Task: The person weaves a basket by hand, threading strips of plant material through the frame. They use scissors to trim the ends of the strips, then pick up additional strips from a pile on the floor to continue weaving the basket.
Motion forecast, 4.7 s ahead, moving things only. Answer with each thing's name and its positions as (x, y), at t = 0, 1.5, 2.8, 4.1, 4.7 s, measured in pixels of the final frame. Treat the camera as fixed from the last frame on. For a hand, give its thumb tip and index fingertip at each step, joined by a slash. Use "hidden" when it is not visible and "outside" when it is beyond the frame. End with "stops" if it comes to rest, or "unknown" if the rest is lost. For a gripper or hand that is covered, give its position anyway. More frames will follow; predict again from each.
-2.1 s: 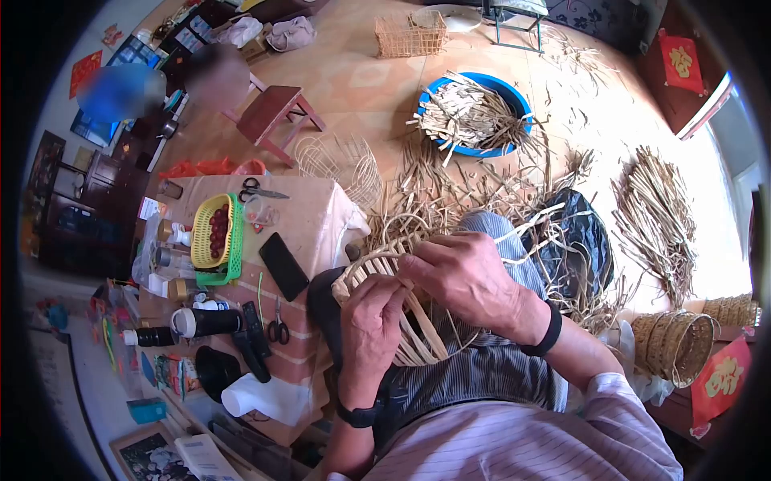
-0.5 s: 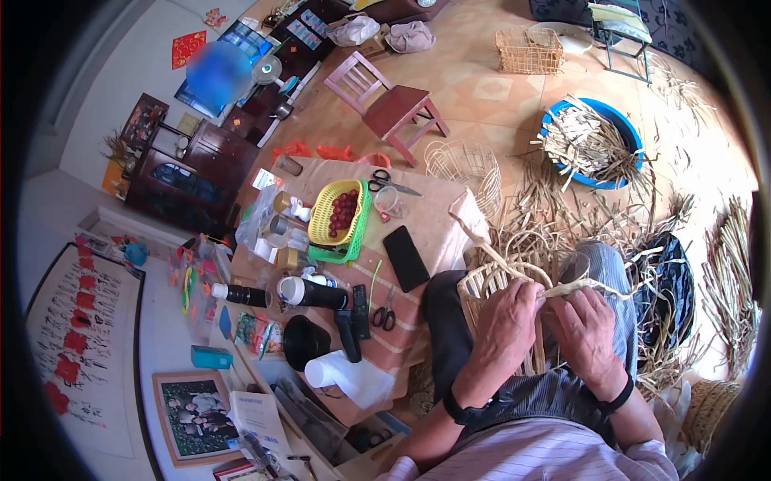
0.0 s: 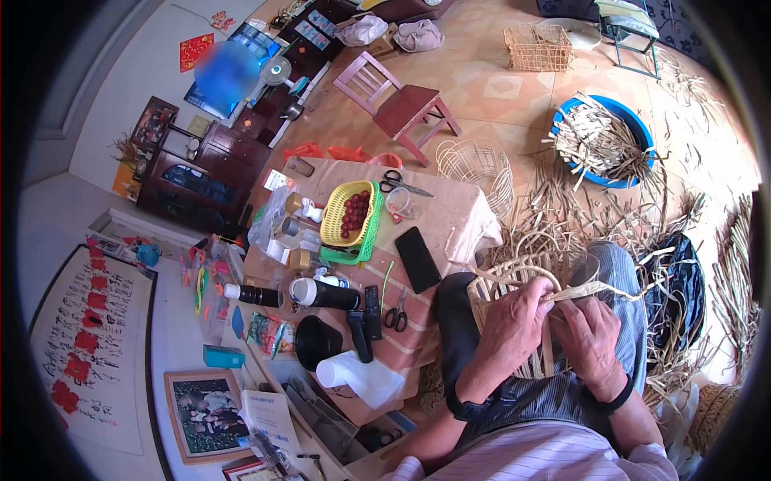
partly woven wire-frame basket: (520, 315) (543, 292) (546, 281) (522, 308) (522, 305)
long dried weaving strip: (593, 287) (602, 305) (606, 302) (584, 302) (579, 295)
left hand: (550, 301)/(547, 287) (554, 315)/(553, 306) (556, 322)/(541, 301) (557, 315)/(555, 297) (557, 306)/(554, 293)
right hand: (558, 323)/(563, 301) (563, 339)/(562, 338) (520, 293)/(531, 283) (535, 293)/(524, 291) (562, 269)/(571, 264)

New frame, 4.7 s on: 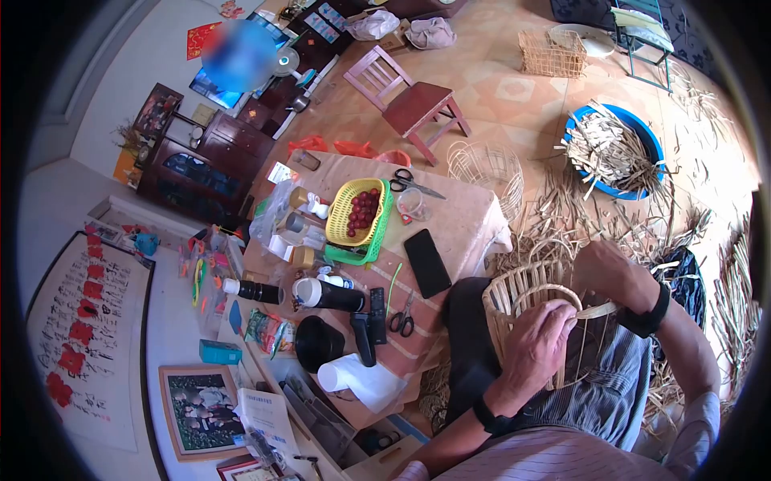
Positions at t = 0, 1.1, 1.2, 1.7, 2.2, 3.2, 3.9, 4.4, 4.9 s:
long dried weaving strip: (596, 311) (659, 229) (629, 212) (563, 255) (485, 322) (609, 261) (603, 306) stops
left hand: (573, 321)/(572, 308) (572, 325)/(562, 316) (570, 324)/(557, 314) (570, 324)/(568, 315) (567, 328)/(572, 312) (564, 332)/(568, 318) (572, 324)/(569, 317) stops
right hand: (577, 282)/(586, 277) (589, 318)/(597, 304) (575, 314)/(581, 304) (572, 280)/(574, 268) (557, 318)/(547, 305) (630, 202)/(641, 206) (572, 349)/(582, 327) (578, 344)/(587, 337) (612, 293)/(618, 291)

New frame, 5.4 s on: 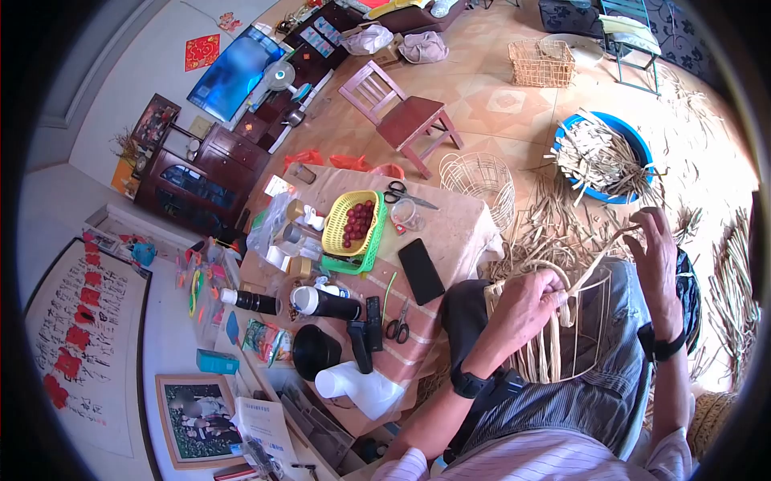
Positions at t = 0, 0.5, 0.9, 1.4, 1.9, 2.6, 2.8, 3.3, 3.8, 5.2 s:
partly woven wire-frame basket: (548, 325) (534, 331) (536, 331) (546, 320) (554, 318) (556, 320) (556, 322) (554, 330) (549, 330) (529, 326)
long dried weaving strip: (599, 259) (590, 263) (588, 265) (587, 262) (589, 255) (586, 262) (592, 263) (621, 284) (568, 287) (527, 347)
left hand: (562, 293)/(557, 292) (556, 288)/(551, 285) (554, 290)/(549, 288) (556, 290)/(552, 288) (557, 281)/(551, 282) (557, 283)/(550, 284) (557, 291)/(549, 291) (557, 313)/(548, 303) (562, 307)/(550, 303) (559, 324)/(554, 315)
right hand: (633, 236)/(637, 221) (557, 331)/(568, 315) (559, 350)/(566, 351) (561, 383)/(563, 358) (571, 377)/(571, 356) (564, 399)/(567, 395) (566, 406)/(569, 401) (584, 310)/(574, 336) (564, 275)/(562, 297) (543, 318)/(543, 300)

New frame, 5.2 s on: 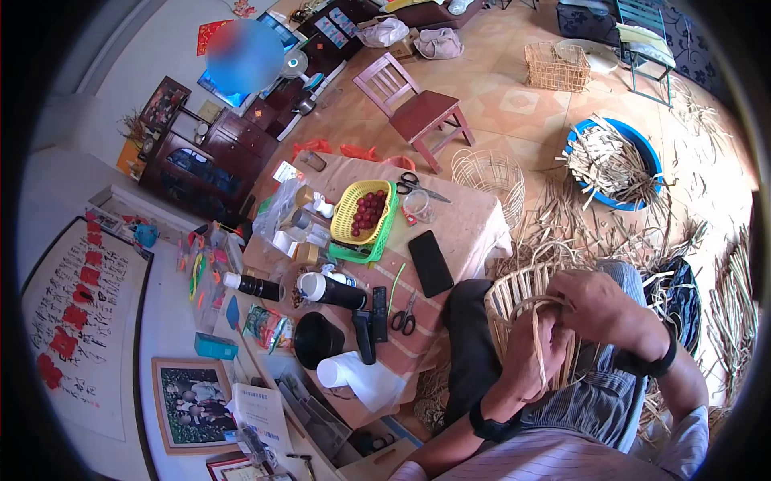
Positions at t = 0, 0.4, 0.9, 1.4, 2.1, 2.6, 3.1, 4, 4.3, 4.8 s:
partly woven wire-frame basket: (540, 322) (549, 316) (571, 311) (566, 311) (562, 311) (557, 309) (566, 314) (571, 306) (576, 307) (584, 309)
long dried weaving strip: (537, 343) (518, 331) (551, 316) (570, 334) (568, 342) (577, 349) (565, 307) (553, 345) (538, 345) (526, 339)
left hand: (569, 322)/(564, 313) (572, 323)/(564, 324) (577, 319)/(568, 316) (573, 321)/(570, 316) (571, 323)/(571, 314) (570, 320)/(566, 317) (574, 324)/(566, 320) (570, 336)/(569, 325) (560, 335)/(563, 319) (562, 331)/(561, 315)
right hand: (554, 315)/(555, 297) (570, 303)/(558, 300) (571, 310)/(569, 305) (581, 345)/(593, 327) (568, 355)/(565, 346) (590, 362)/(599, 360) (586, 283)/(595, 284) (583, 345)/(597, 334) (572, 348)/(580, 333) (578, 351)/(585, 344)

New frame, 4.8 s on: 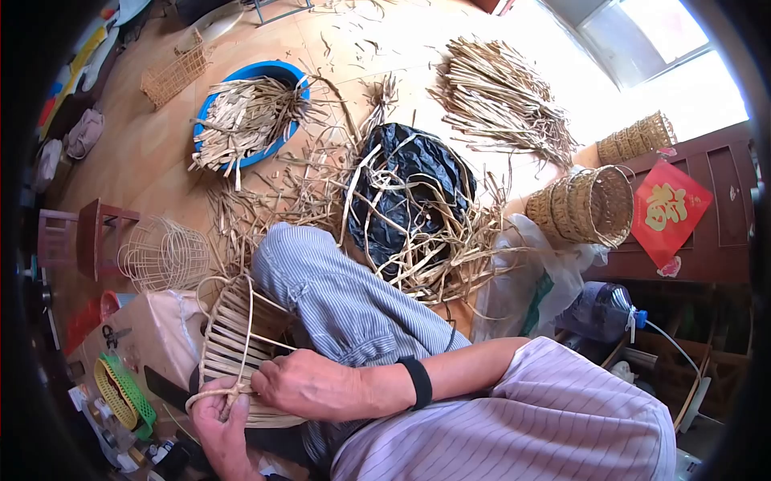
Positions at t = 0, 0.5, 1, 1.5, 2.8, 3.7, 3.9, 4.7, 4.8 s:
partly woven wire-frame basket: (247, 349) (266, 350) (281, 345) (288, 327) (278, 339) (286, 332) (284, 331) (279, 339) (281, 338)
long dried weaving strip: (259, 391) (282, 394) (305, 385) stops
dried plant strip: hidden hidden hidden hidden (457, 257) (490, 242) (513, 252) (483, 243) (488, 247)
left hand: (243, 397)/(231, 381) (237, 386)/(234, 382) (223, 378)/(224, 375) (240, 354)/(240, 357) (228, 370)/(229, 373) (233, 360)/(234, 362) (232, 359)/(233, 361) (224, 362)/(227, 364) (222, 361)/(224, 363)
right hand: (275, 395)/(274, 383) (317, 406)/(319, 395) (455, 268)/(452, 277) (458, 255)/(461, 257) (459, 252)/(460, 255) (481, 259)/(478, 260) (509, 270)/(505, 272) (476, 266)/(473, 271) (486, 273)/(481, 278)

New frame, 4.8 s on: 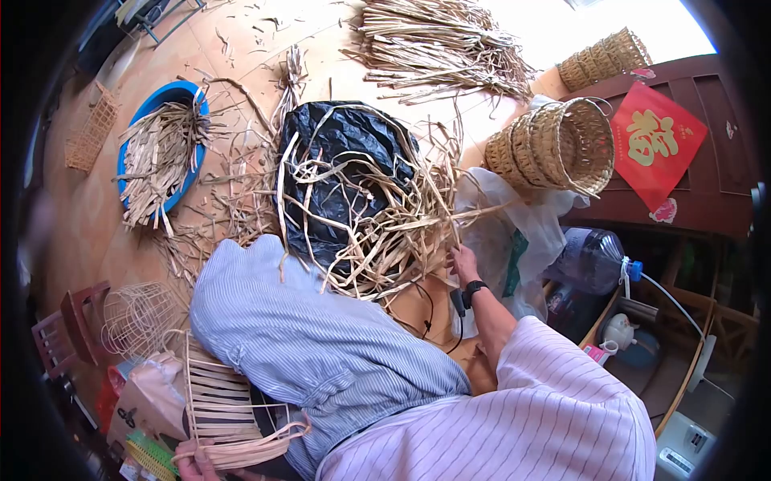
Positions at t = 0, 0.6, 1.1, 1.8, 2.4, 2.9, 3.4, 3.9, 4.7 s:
dried plant strip: (446, 214) (362, 220) hidden hidden hidden hidden hidden hidden hidden
dried plant strip: hidden hidden (402, 212) (396, 178) (475, 189) hidden hidden hidden hidden
long bent dried plant strip: hidden hidden hidden hidden hidden hidden (419, 248) (464, 142) (398, 160)
right hand: (449, 244)/(445, 250) (396, 266)/(395, 269) (419, 220)/(418, 233) (442, 188)/(437, 185) (474, 211)/(476, 216) (428, 265)/(426, 266) (419, 266)/(420, 268) (480, 177)/(479, 183) (427, 203)/(423, 201)

